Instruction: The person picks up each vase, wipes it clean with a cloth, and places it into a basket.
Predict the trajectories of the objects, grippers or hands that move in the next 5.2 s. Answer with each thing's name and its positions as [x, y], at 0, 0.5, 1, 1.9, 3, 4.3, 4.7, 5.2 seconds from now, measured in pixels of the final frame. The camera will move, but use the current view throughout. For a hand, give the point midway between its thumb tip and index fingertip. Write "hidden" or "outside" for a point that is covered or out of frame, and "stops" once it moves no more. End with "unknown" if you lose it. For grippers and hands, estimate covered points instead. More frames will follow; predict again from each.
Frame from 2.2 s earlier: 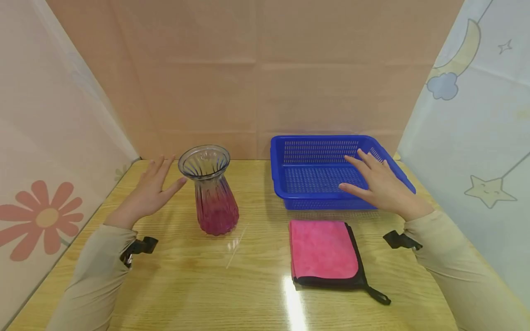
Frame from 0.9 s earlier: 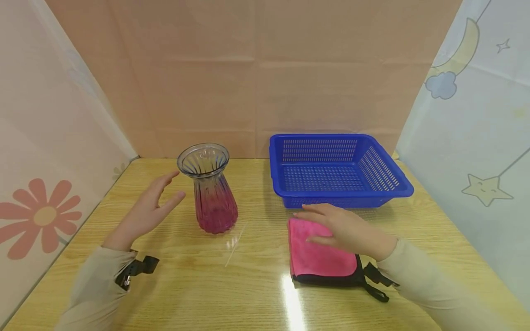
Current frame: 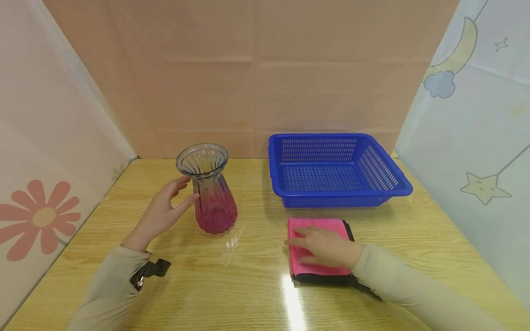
pink and black cloth: [321, 250] [320, 249] [320, 249] [307, 247] [286, 239] [260, 210] [246, 200] [234, 192]
right hand: [297, 257] [296, 255] [298, 255] [296, 242] [286, 228] [266, 198] [252, 186] [240, 173]

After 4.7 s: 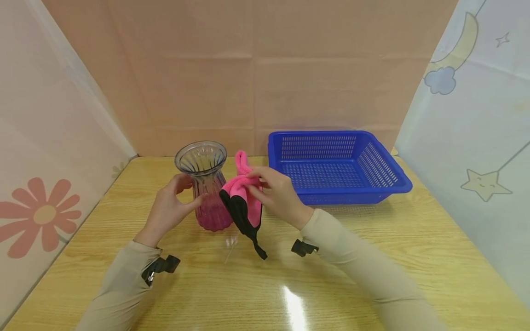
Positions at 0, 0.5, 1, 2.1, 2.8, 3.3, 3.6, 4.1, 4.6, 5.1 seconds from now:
pink and black cloth: [244, 198] [232, 190] [227, 188] [226, 191] [226, 199] [229, 204] [230, 207] [233, 211] stops
right hand: [250, 183] [239, 171] [235, 169] [230, 174] [226, 182] [229, 187] [231, 191] [233, 195] stops

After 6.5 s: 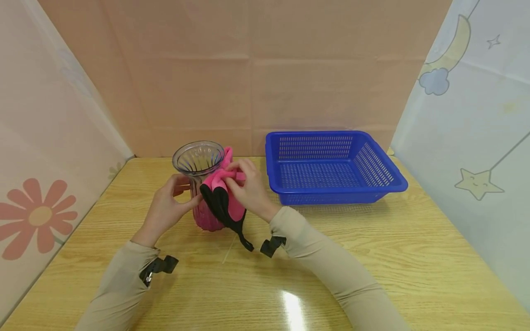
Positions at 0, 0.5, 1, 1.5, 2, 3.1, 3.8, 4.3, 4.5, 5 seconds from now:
pink and black cloth: [224, 193] [225, 188] [224, 192] [223, 196] [225, 202] [229, 211] [228, 209] [224, 201] [223, 197] [224, 189]
right hand: [227, 175] [231, 169] [227, 174] [224, 179] [226, 184] [230, 195] [230, 192] [226, 182] [226, 178] [231, 168]

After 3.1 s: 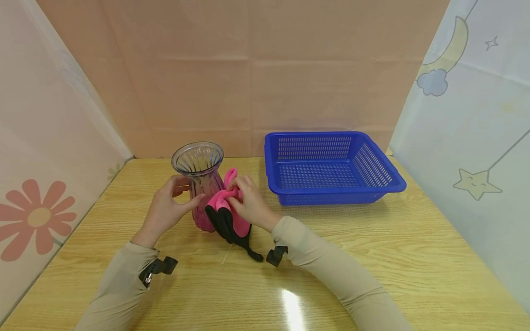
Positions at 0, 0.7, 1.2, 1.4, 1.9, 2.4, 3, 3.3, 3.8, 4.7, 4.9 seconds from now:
pink and black cloth: [229, 211] [227, 209] [224, 202] [222, 198] [224, 190] [221, 196] [223, 202] [224, 206] [227, 211] stops
right hand: [229, 196] [229, 193] [226, 183] [225, 179] [230, 168] [224, 177] [224, 183] [226, 187] [229, 195] stops

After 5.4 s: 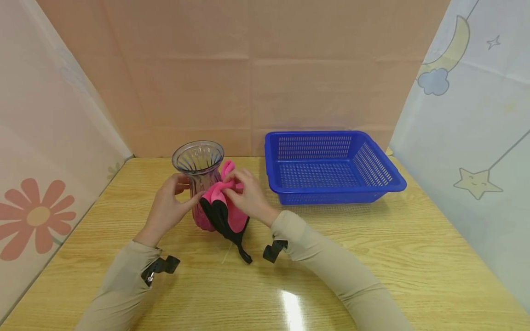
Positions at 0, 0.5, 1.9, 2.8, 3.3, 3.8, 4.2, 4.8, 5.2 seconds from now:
pink and black cloth: [225, 205] [222, 196] [222, 194] [223, 202] [226, 207] [228, 210] [228, 211] [226, 208] [225, 205]
right hand: [225, 188] [224, 176] [226, 174] [223, 186] [226, 191] [228, 195] [228, 197] [227, 191] [226, 188]

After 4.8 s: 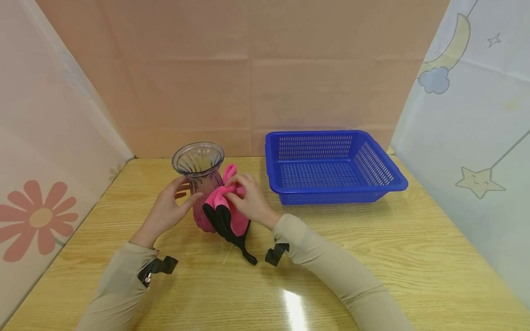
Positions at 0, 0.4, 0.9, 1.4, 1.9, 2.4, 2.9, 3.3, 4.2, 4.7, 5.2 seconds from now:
pink and black cloth: [227, 209] [225, 206] [222, 201] [221, 196] [223, 192] [223, 191] [220, 197] [222, 201] [228, 211] [227, 209] [222, 203]
right hand: [228, 191] [226, 188] [223, 183] [223, 178] [228, 171] [228, 170] [222, 178] [222, 183] [228, 195] [227, 193] [223, 184]

